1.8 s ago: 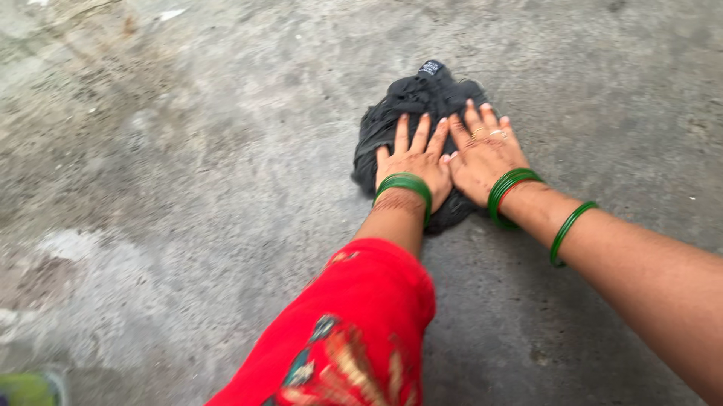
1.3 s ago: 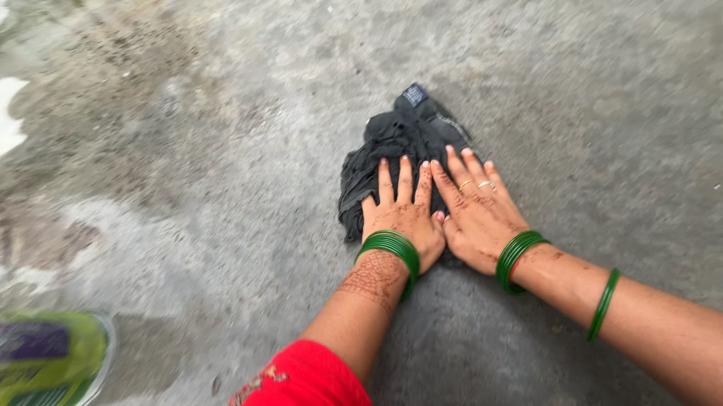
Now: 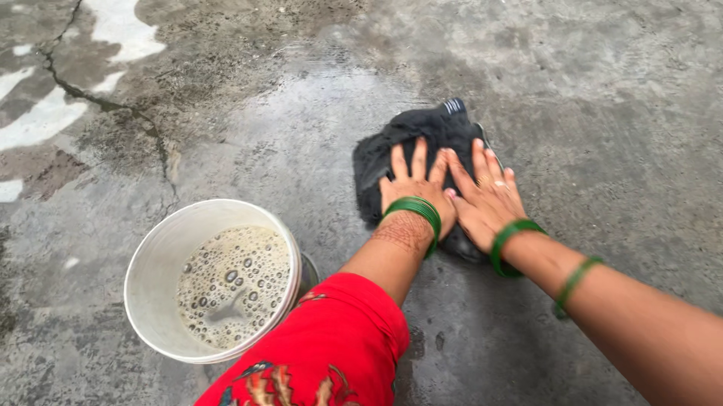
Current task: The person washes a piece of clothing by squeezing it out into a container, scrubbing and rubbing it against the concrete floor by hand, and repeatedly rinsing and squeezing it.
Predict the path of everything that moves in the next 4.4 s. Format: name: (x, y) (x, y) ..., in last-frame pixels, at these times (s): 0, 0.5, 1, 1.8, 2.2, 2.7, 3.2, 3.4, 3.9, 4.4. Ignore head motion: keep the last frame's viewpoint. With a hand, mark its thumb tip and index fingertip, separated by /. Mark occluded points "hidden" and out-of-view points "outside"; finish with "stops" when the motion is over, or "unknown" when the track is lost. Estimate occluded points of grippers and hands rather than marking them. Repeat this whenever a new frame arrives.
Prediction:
dark gray cloth garment: (416, 169) (389, 204) (403, 206) (344, 97) (287, 228) (336, 215) (269, 267) (263, 286) (295, 238) (283, 237)
left hand: (455, 195)/(445, 151) (446, 241)/(419, 187) (427, 245)/(408, 196) (249, 89)/outside (213, 287)/(227, 260) (224, 263)/(262, 230) (252, 246)/(245, 208) (247, 250)/(256, 212) (223, 273)/(281, 275) (267, 212)/(258, 221)
right hand: (451, 193)/(452, 150) (447, 244)/(440, 195) (440, 284)/(446, 226) (286, 5)/outside (257, 287)/(255, 248) (288, 287)/(278, 279) (278, 331)/(227, 325) (270, 353)/(207, 339) (301, 321)/(307, 311) (292, 244)/(265, 250)

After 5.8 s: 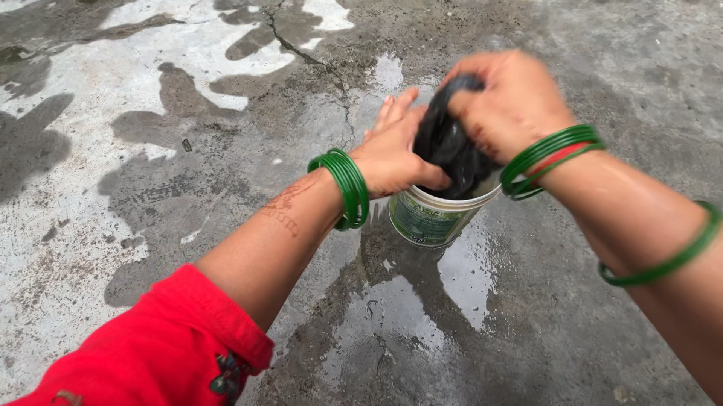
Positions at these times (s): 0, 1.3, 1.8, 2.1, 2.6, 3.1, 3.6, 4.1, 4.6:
dark gray cloth garment: (454, 141) (426, 180) (465, 67) (443, 124) (473, 105) (469, 180) (447, 154) (482, 180) (441, 185)
left hand: (445, 186)/(437, 105) (446, 220)/(409, 104) (483, 141)/(452, 48) (432, 105)/(433, 78) (458, 106)/(435, 85) (454, 123)/(483, 86) (432, 153)/(440, 113) (460, 119)/(482, 89) (430, 145)/(454, 101)
right hand: (461, 105)/(444, 96) (446, 197)/(415, 182) (516, 17)/outside (465, 144)/(499, 87) (437, 149)/(435, 117) (433, 169)/(424, 153) (420, 158)/(457, 106) (446, 164)/(441, 150) (413, 155)/(446, 116)

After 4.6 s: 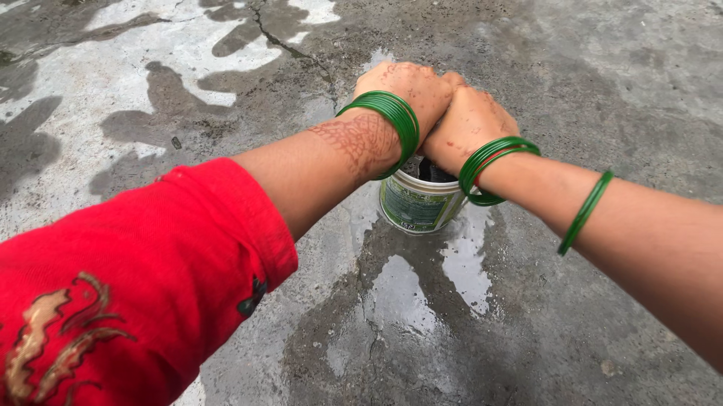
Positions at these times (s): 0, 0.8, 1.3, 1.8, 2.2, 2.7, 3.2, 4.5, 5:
dark gray cloth garment: (435, 169) (473, 58) (481, 62) (488, 62) (497, 67) (499, 69) (506, 59) (478, 83) (456, 112)
white plastic bucket with green label: (421, 184) (421, 184) (421, 184) (421, 184) (421, 184) (421, 184) (421, 184) (328, 66) (326, 64)
left hand: (423, 129)/(445, 85) (479, 143)/(455, 106) (466, 143)/(455, 135) (463, 110)/(431, 39) (477, 129)/(460, 120) (481, 134)/(458, 90) (469, 142)/(457, 138) (349, 87)/(338, 44) (464, 69)/(438, 71)
right hand: (406, 138)/(438, 99) (433, 53)/(471, 22) (457, 60)/(458, 63) (448, 58)/(451, 53) (461, 67)/(465, 80) (465, 59)/(480, 62) (467, 77)/(476, 85) (471, 57)/(467, 76) (480, 90)/(473, 99)

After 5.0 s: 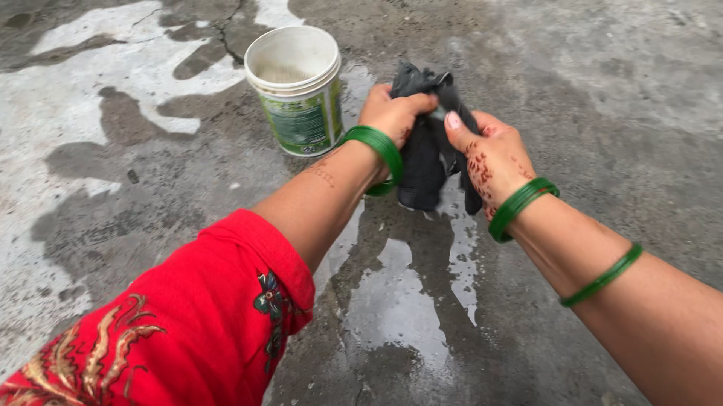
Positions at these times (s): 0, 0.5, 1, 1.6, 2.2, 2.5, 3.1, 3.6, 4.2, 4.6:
dark gray cloth garment: (429, 135) (498, 154) (542, 127) (548, 101) (578, 76) (559, 97) (546, 122) (495, 192) (481, 173) (466, 148)
left hand: (434, 93)/(409, 93) (458, 121)/(453, 116) (570, 58)/(549, 37) outside outside (400, 57)/(401, 29) (467, 155)/(459, 150) (499, 204)/(502, 168) (475, 187)/(460, 137) (468, 156)/(459, 118)
right hand: (451, 115)/(444, 123) (540, 135)/(566, 99) (580, 74)/(597, 49) (636, 77)/(630, 91) outside/(715, 8) outside (657, 149)/(623, 134) (515, 193)/(512, 152) (481, 170)/(485, 138) (467, 134)/(470, 105)

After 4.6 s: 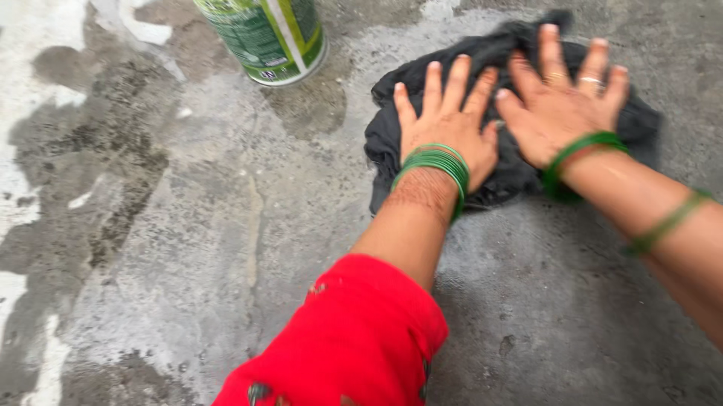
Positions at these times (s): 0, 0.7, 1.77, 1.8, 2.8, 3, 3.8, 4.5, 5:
dark gray cloth garment: (497, 118) (451, 205) (461, 119) (455, 116) (472, 175) (491, 246) (429, 255) (378, 220) (504, 163)
left hand: (495, 130)/(491, 73) (439, 222)/(425, 158) (458, 132)/(456, 69) (454, 128)/(451, 67) (474, 192)/(464, 131) (517, 277)/(483, 190) (473, 283)/(442, 205) (415, 234)/(394, 181) (533, 185)/(522, 124)
right hand: (501, 99)/(516, 55) (443, 208)/(446, 154) (470, 110)/(467, 61) (462, 107)/(459, 55) (484, 175)/(489, 141) (518, 245)/(511, 188) (485, 265)/(474, 203) (418, 231)/(412, 176) (543, 176)/(536, 127)

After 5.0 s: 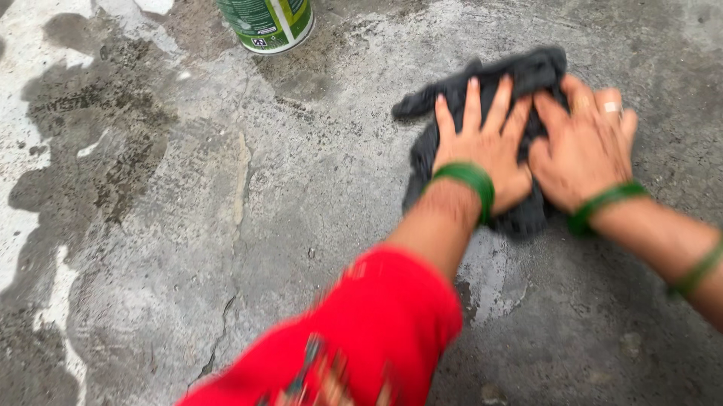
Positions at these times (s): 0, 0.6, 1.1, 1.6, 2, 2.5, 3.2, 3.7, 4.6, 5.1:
dark gray cloth garment: (497, 135) (524, 218) (448, 111) (533, 197) (507, 162) (528, 179) outside (532, 157) (500, 179) (450, 111)
left hand: (525, 158)/(518, 94) (576, 268)/(551, 175) (488, 145)/(479, 74) (588, 250)/(570, 162) (549, 202)/(533, 128) (474, 199)/(442, 188) (468, 41)/outside (535, 181)/(544, 127) (543, 214)/(531, 151) (452, 112)/(439, 65)
right hand: (537, 150)/(532, 99) (585, 243)/(569, 186) (504, 123)/(495, 73) (605, 223)/(595, 163) (571, 168)/(559, 117) (484, 317)/(475, 209) outside (548, 188)/(558, 130) (550, 225)/(549, 155) (454, 117)/(453, 68)

